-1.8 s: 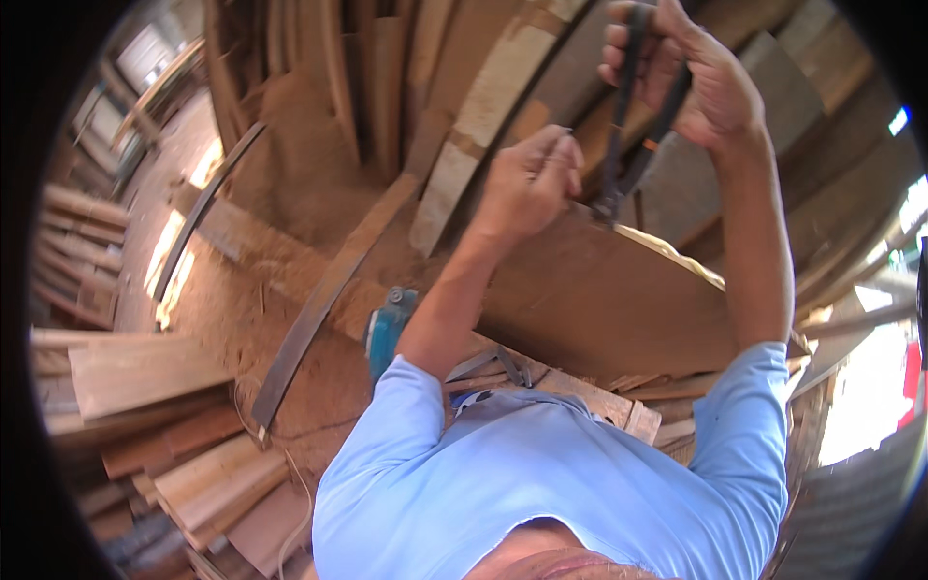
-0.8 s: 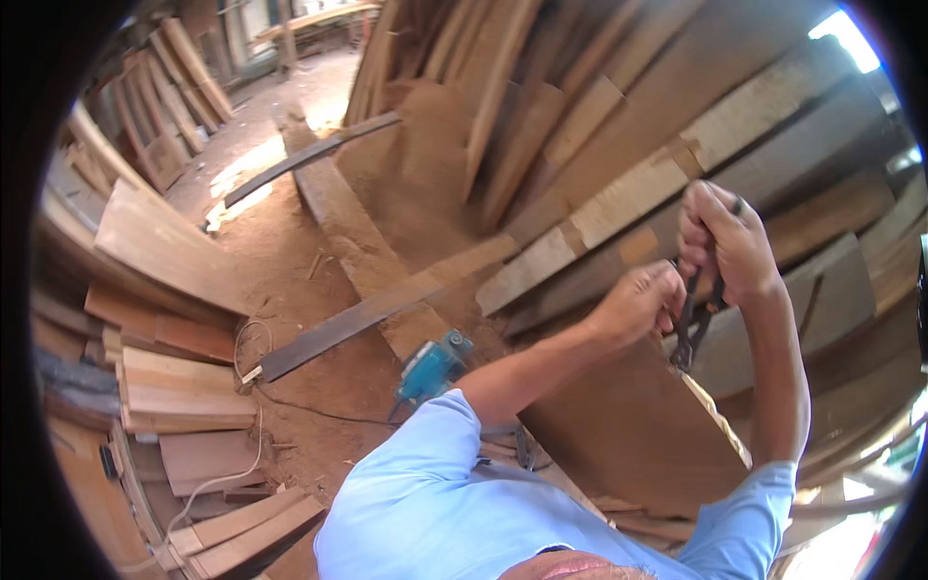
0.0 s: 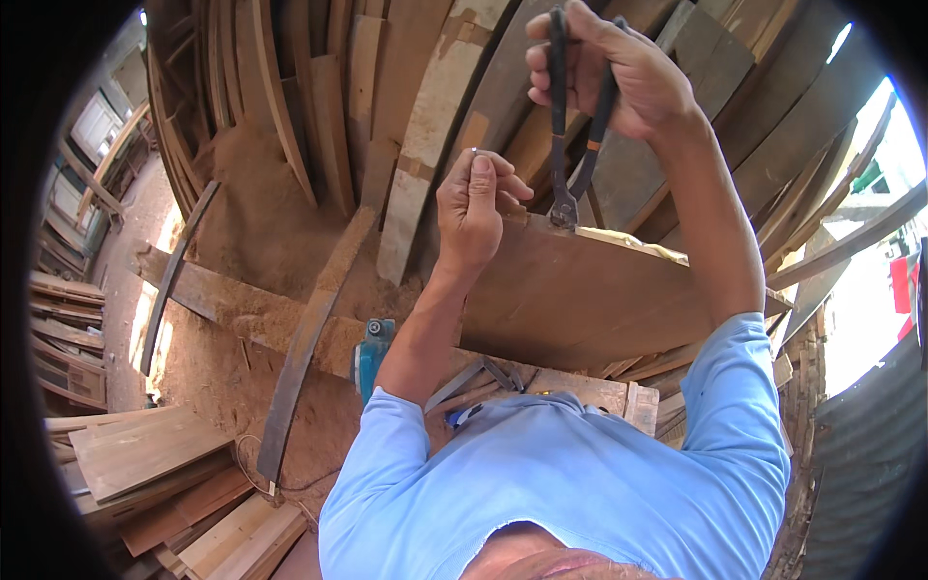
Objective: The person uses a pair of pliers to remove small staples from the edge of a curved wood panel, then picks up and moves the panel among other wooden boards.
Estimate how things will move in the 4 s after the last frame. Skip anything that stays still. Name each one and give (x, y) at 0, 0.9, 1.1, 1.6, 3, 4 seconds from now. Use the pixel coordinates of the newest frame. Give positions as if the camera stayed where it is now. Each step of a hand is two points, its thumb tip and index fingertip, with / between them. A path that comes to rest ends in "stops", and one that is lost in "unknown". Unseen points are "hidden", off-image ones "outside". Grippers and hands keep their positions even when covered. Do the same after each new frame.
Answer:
black-handled pliers: (577, 128) (470, 183) (483, 169) (577, 135) (594, 127) (565, 120)
wide brown wood panel: (587, 297) (569, 302) (574, 300) (582, 298) (587, 285) (582, 282)
left hand: (481, 156)/(511, 170) (464, 172)/(479, 171) (469, 168)/(489, 172) (471, 158)/(498, 175) (467, 146)/(493, 163) (467, 152)/(493, 169)
right hand: (588, 0)/(542, 26) (352, 148)/(407, 169) (373, 131)/(421, 158) (562, 27)/(538, 60) (638, 31)/(583, 41) (552, 16)/(531, 37)

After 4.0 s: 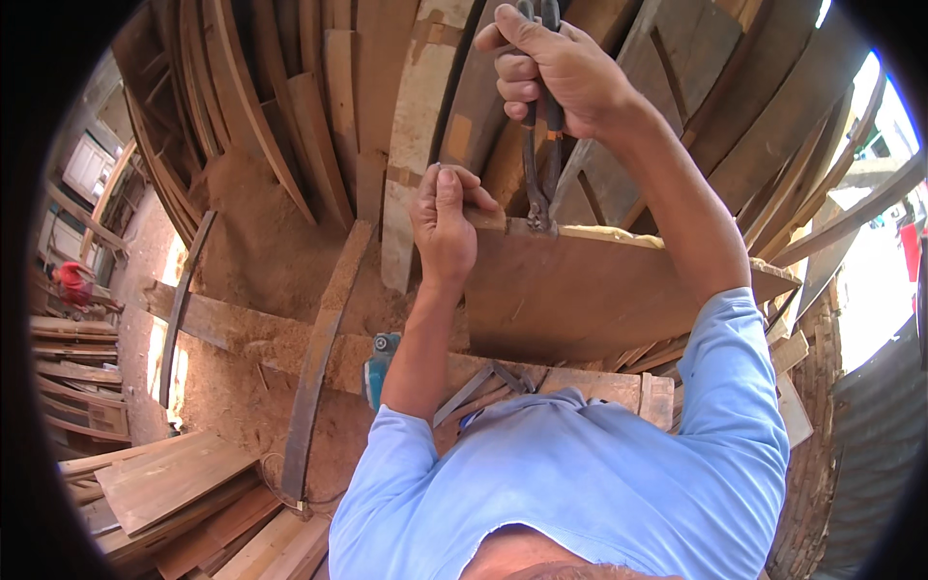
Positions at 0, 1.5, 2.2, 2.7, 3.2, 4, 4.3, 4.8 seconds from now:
black-handled pliers: (542, 123) (580, 131) (478, 153) (552, 127) (609, 94) (658, 282) (685, 313) (583, 293)
wide brown wood panel: (577, 294) (582, 297) (588, 300) (588, 293) (582, 285) (567, 224) (571, 221) (586, 212)
left hand: (443, 169)/(474, 183) (448, 172)/(478, 185) (452, 174)/(480, 186) (453, 168)/(481, 182) (504, 156)/(513, 167) (503, 86)/(497, 89) (503, 80)/(500, 79) (519, 306)/(533, 308)
right hand: (513, 10)/(494, 37) (623, 3)/(566, 3) (361, 100)/(404, 120) outside/(498, 14) outside (700, 227)/(673, 230) (726, 269)/(707, 268) (619, 237)/(603, 243)

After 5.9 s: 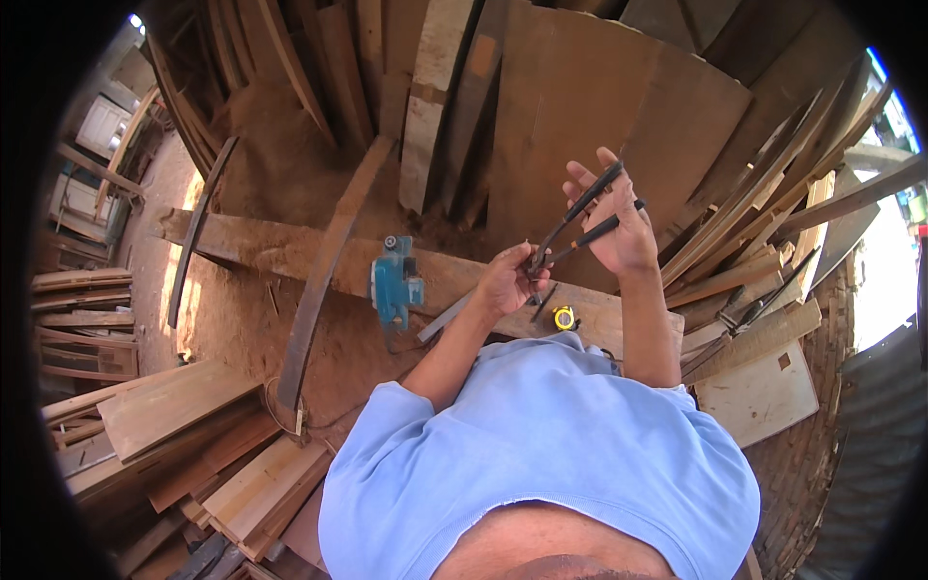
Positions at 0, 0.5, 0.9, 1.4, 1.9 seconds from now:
black-handled pliers: (580, 225) (609, 286) (561, 289) (544, 298) hidden
left hand: (524, 242)/(541, 251) (550, 315)/(559, 323) (496, 346)/(503, 332) (393, 398)/(397, 380) (383, 382)/(390, 387)
right hand: (630, 182)/(602, 154) (658, 242)/(628, 209) (567, 234)/(554, 239) (502, 254)/(518, 254) (583, 294)/(597, 285)

